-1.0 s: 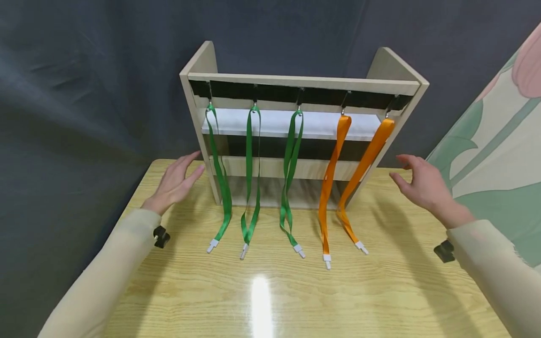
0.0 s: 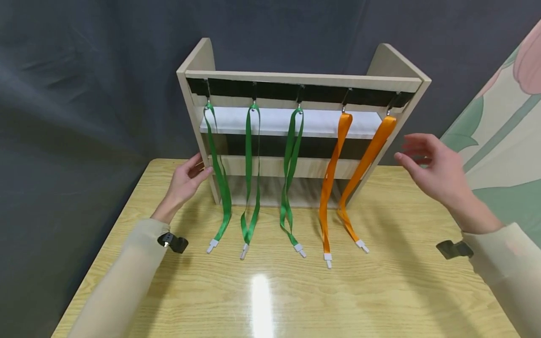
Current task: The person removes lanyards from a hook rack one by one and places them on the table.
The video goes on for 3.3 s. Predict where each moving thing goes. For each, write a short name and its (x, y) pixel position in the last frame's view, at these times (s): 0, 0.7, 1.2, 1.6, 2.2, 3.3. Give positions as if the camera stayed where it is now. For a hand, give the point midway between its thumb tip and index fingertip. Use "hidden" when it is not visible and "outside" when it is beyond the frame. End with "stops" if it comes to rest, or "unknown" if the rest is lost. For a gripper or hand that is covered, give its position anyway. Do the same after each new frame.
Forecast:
orange lanyard with white clip: (358, 175) (358, 175) (358, 175) (359, 174) (358, 175) (385, 179)
right hand: (407, 149) (402, 137) (400, 129) (398, 129) (398, 130) (436, 127)

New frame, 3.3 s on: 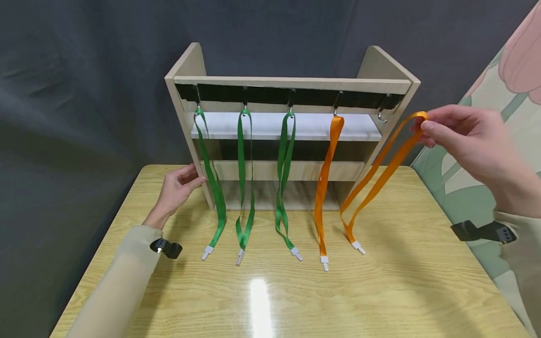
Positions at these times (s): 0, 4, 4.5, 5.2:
orange lanyard with white clip: (379, 180) hidden hidden (432, 227)

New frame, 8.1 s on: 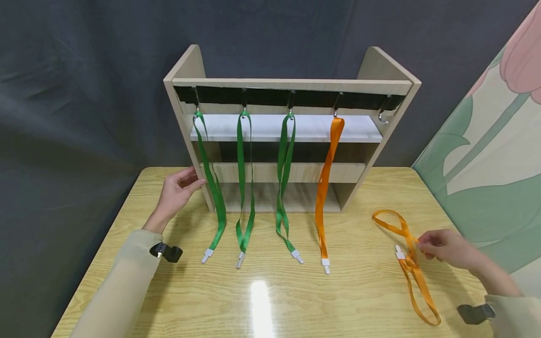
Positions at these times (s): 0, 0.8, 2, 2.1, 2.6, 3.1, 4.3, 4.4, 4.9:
right hand: (423, 248) (417, 253) (404, 222) (401, 219) (385, 197) (368, 179) (341, 143) stops

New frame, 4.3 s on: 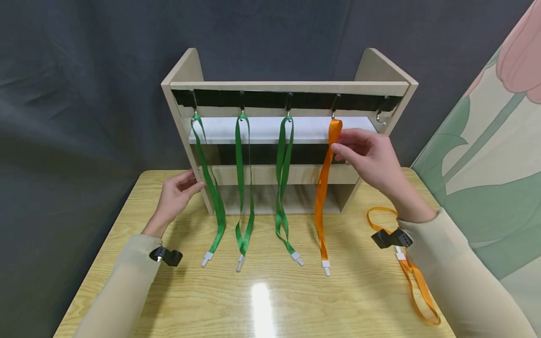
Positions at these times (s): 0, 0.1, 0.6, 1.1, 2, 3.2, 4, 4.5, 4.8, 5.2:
orange lanyard with white clip: (322, 190) (322, 190) (321, 188) (320, 188) (322, 188) (352, 187) (389, 172) (401, 203) (396, 229) (382, 241)
right hand: (339, 144) (339, 144) (337, 144) (336, 145) (338, 144) (386, 120) (434, 113) (433, 146) (419, 169) (406, 184)

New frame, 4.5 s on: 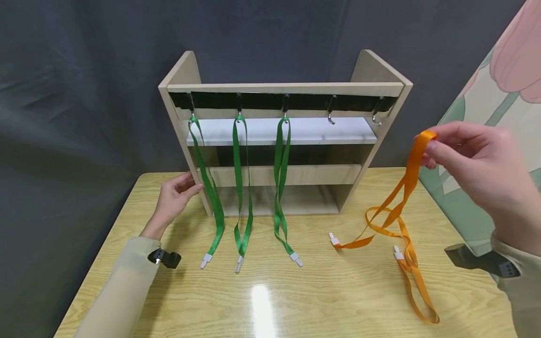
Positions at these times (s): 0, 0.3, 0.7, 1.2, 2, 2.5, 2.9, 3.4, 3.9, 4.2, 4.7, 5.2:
orange lanyard with white clip: (397, 203) (393, 229) (381, 240) (375, 245) (362, 244) (360, 244) (355, 244) (351, 244) (352, 243) (357, 244) (353, 251) (355, 252)
right hand: (428, 146) (414, 168) (402, 184) (395, 189) (385, 192) (384, 193) (383, 193) (380, 196) (385, 195) (391, 194) (379, 202) (384, 201)

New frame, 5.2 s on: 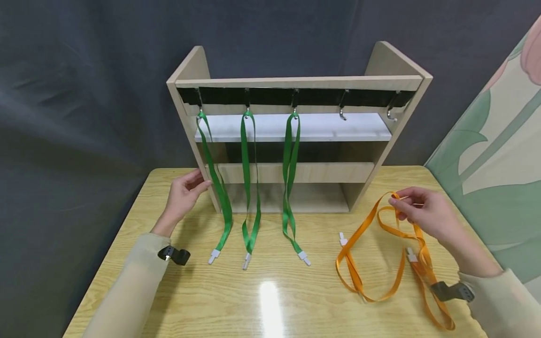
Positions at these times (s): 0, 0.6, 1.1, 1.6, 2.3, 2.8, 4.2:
orange lanyard with white clip: (365, 253) (360, 258) (358, 260) (356, 261) (354, 264) stops
right hand: (398, 202) (385, 209) (380, 214) (373, 218) (364, 223) (364, 225) (315, 160)

